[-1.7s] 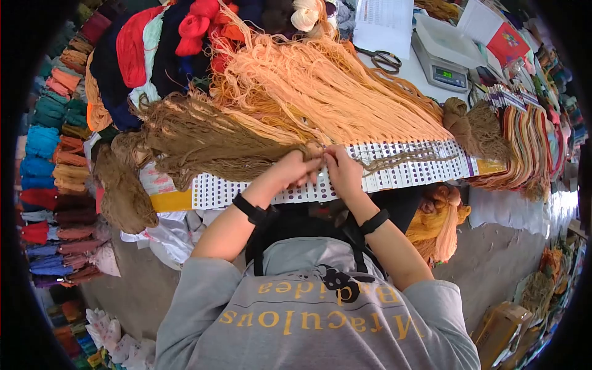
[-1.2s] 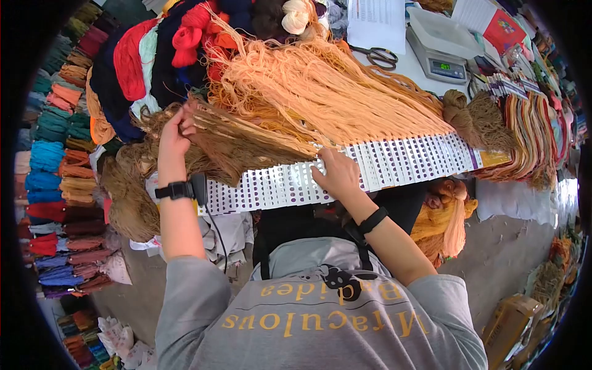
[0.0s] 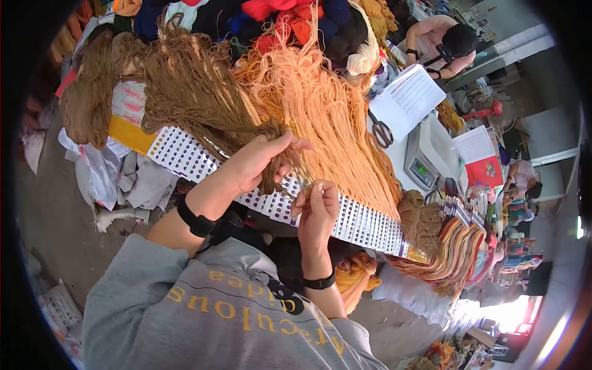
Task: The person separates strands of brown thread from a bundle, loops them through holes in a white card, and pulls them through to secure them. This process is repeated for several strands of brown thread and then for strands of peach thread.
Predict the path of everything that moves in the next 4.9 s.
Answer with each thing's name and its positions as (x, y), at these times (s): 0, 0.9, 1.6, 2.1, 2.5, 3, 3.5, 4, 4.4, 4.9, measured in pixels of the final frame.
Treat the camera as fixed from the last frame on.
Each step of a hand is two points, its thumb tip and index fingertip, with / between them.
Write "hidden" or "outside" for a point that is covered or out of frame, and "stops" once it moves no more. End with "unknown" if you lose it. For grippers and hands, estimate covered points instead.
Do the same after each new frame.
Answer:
brown thread bundle: (270, 153) (274, 160) (272, 158) (285, 160) (274, 155) (271, 156) (271, 156) (260, 161) (280, 176) (286, 177)
brown thread strand: (301, 183) hidden hidden (314, 187) (302, 182) (304, 182) (309, 184) (309, 175) stops
left hand: (290, 130)/(311, 147) (286, 135)/(307, 155) (286, 133)/(307, 149) (301, 130)/(317, 145) (295, 127)/(316, 145) (286, 123)/(312, 144) (286, 126)/(312, 146) (276, 128)/(294, 166) (314, 172)/(328, 183) (299, 153)/(318, 171)
right hand: (321, 183)/(311, 188) (319, 186)/(309, 193) (324, 191)/(313, 198) (333, 190)/(321, 194) (322, 186)/(311, 190) (320, 187)/(305, 194) (326, 190)/(310, 194) (327, 190)/(316, 193) (307, 189)/(299, 188) (315, 191)/(307, 188)

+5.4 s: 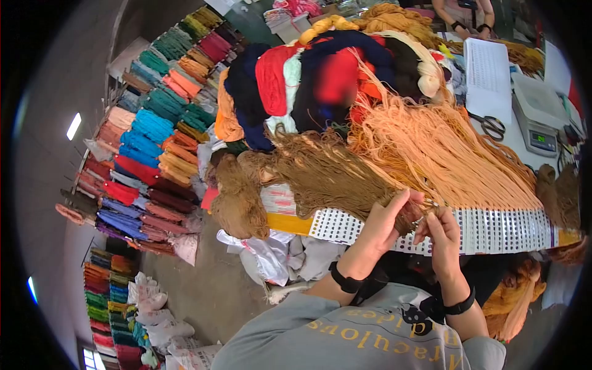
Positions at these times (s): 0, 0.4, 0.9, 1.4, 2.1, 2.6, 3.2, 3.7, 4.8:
brown thread bundle: (403, 213) (405, 215) (398, 212) (335, 176) (392, 207) (406, 212) (408, 214) (404, 188) (332, 166)
brown thread strand: (429, 205) (430, 211) (415, 221) (482, 181) (499, 218) (493, 221) (488, 224) (475, 222) (393, 184)
left hand: (403, 189)/(417, 196) (407, 190)/(422, 196) (399, 183)/(415, 188) (274, 155)/(280, 160) (395, 183)/(408, 188) (435, 216)/(437, 216) (428, 203)/(429, 213) (421, 184)/(430, 184) (350, 147)/(353, 157)
right hand: (432, 214)/(427, 222) (438, 213)/(431, 218) (427, 224)/(421, 230) (571, 173)/(566, 167) (464, 213)/(466, 205) (445, 215)/(446, 214) stops

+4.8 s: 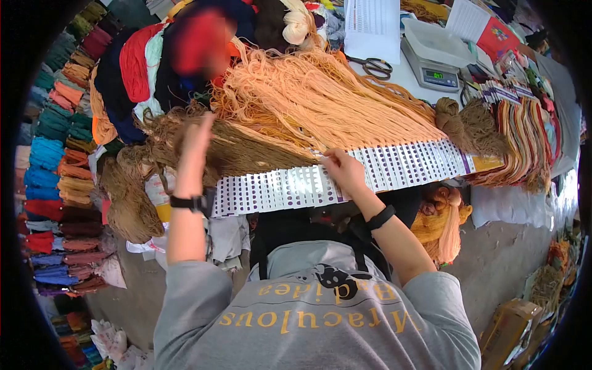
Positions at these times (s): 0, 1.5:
brown thread bundle: (194, 139) (283, 164)
left hand: (208, 113)/(215, 123) (287, 140)/(314, 143)
right hand: (323, 160)/(328, 156) (337, 166)/(332, 175)

